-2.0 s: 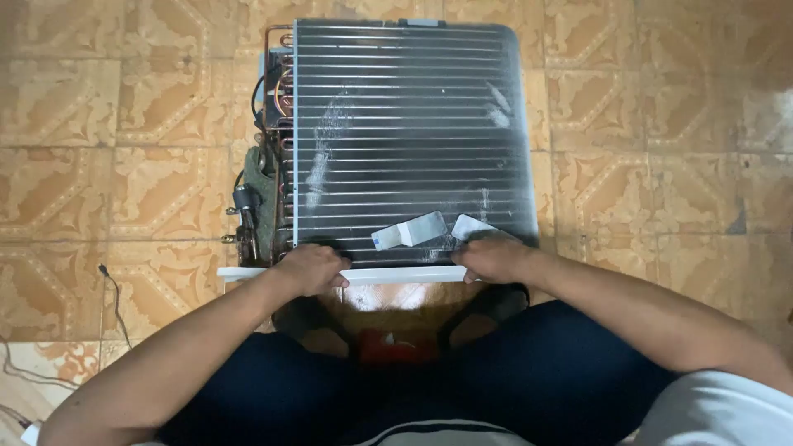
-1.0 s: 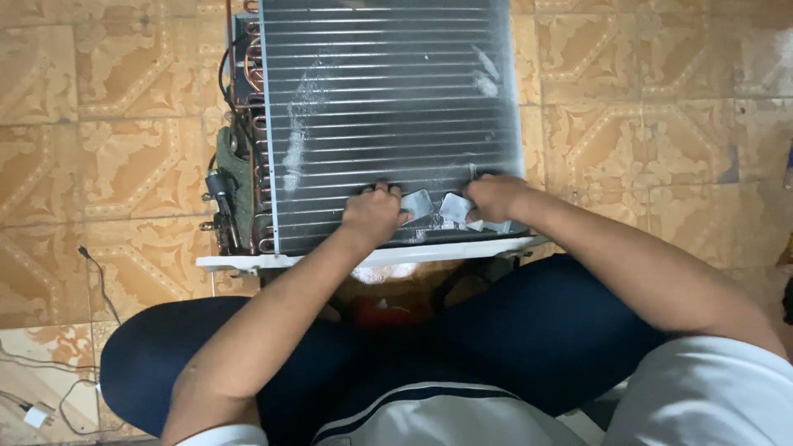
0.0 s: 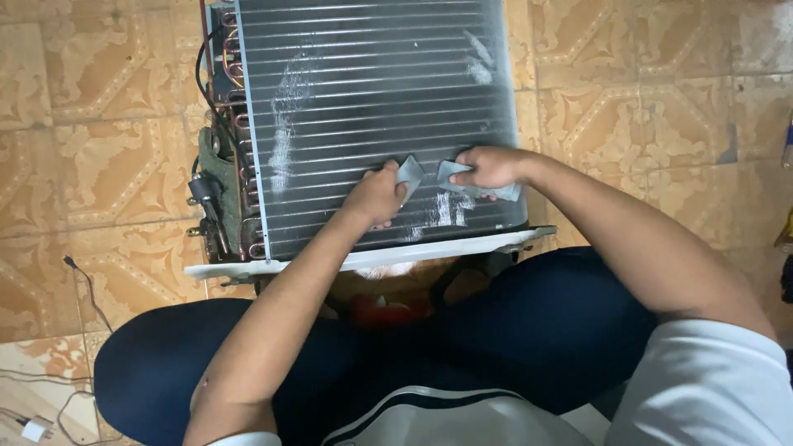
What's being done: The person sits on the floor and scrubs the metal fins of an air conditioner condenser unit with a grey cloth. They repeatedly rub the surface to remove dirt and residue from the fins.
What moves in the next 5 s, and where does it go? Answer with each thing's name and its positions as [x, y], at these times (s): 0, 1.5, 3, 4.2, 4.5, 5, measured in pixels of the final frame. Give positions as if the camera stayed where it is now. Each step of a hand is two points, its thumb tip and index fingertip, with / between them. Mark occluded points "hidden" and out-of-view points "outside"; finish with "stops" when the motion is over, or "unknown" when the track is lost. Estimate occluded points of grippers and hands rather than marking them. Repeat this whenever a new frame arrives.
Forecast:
bent grey metal strip: [475, 182] [463, 181] [459, 174] [453, 178] stops
left hand: [402, 186]/[397, 183] [416, 190]/[414, 189] [415, 191]/[413, 185] [412, 191]/[412, 194] stops
right hand: [456, 179]/[464, 183] [448, 175]/[457, 180] [445, 171]/[454, 168] [442, 178]/[451, 173] stops

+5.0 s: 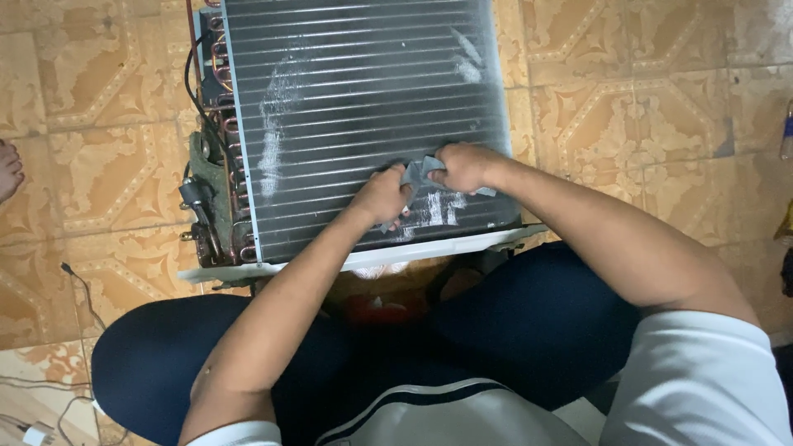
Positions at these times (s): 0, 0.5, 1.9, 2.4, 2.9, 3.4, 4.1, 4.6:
bent grey metal strip: [405, 190] [406, 190] [402, 189] [402, 189] [403, 189] [389, 173] [406, 198] [407, 199]
bent grey metal strip: [446, 176] [447, 175] [442, 174] [442, 175] [437, 176] [445, 158] [448, 185] [447, 187]
left hand: [409, 189]/[410, 190] [413, 192]/[410, 188] [405, 188]/[406, 192] [411, 197]/[410, 199] [406, 188]/[409, 192] [394, 169]/[394, 172] [412, 206]/[410, 208] [415, 212]/[414, 213]
right hand: [436, 173]/[444, 166] [437, 177]/[446, 174] [431, 177]/[439, 166] [433, 176]/[442, 168] [430, 178]/[443, 177] [434, 157]/[446, 150] [442, 188]/[454, 193] [439, 190]/[456, 200]

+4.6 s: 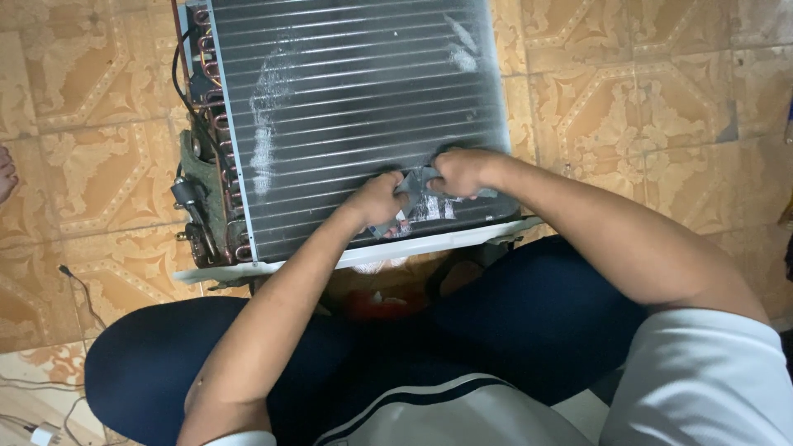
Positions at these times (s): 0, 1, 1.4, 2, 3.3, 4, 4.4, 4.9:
left hand: [412, 208]/[411, 209] [411, 207]/[412, 205] [412, 208]/[413, 206] [412, 207]/[413, 207] [411, 208]/[414, 205] [405, 187]/[405, 189] [409, 196]/[407, 199] [415, 211]/[413, 213]

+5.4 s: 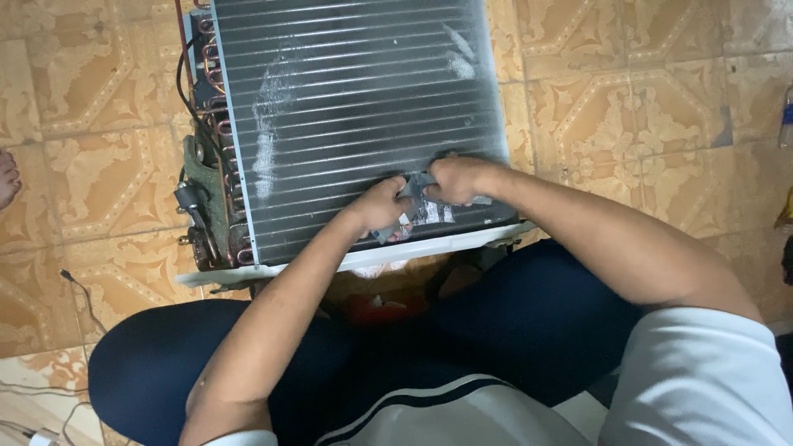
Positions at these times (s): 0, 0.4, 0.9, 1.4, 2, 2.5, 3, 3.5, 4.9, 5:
left hand: [417, 214]/[416, 215] [411, 189]/[407, 192] [412, 207]/[411, 211] stops

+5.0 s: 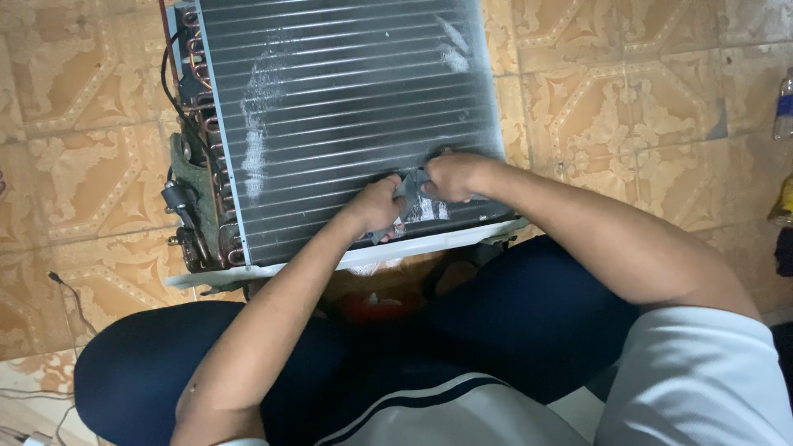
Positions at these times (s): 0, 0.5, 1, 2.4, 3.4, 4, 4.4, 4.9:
bent grey metal strip: [401, 198] [398, 202] [380, 173] [385, 193] stops
bent grey metal strip: [434, 182] [436, 183] [431, 151] [417, 174] [416, 172] [416, 178] [414, 182] [411, 185]
left hand: [406, 206]/[408, 206] [409, 202]/[410, 203] [386, 176]/[384, 174] [381, 199]/[380, 184] [381, 196]/[378, 183] [383, 200]/[382, 187] [379, 207]/[378, 192] [379, 206]/[379, 192]
right hand: [430, 189]/[451, 201] [426, 186]/[441, 192] [427, 158]/[434, 148] [423, 183]/[433, 175] [420, 181]/[433, 188] [432, 188]/[439, 192] [426, 192]/[422, 184] [421, 195]/[422, 184]

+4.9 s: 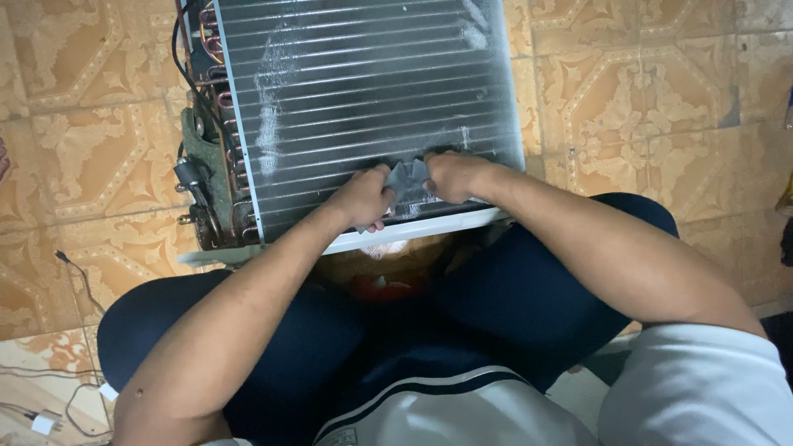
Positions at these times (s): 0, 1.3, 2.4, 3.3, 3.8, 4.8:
right hand: [431, 182]/[432, 171] [427, 184]/[429, 176] [424, 190]/[425, 188] [444, 189]/[446, 192] [431, 182]/[435, 185] [430, 188]/[426, 191]

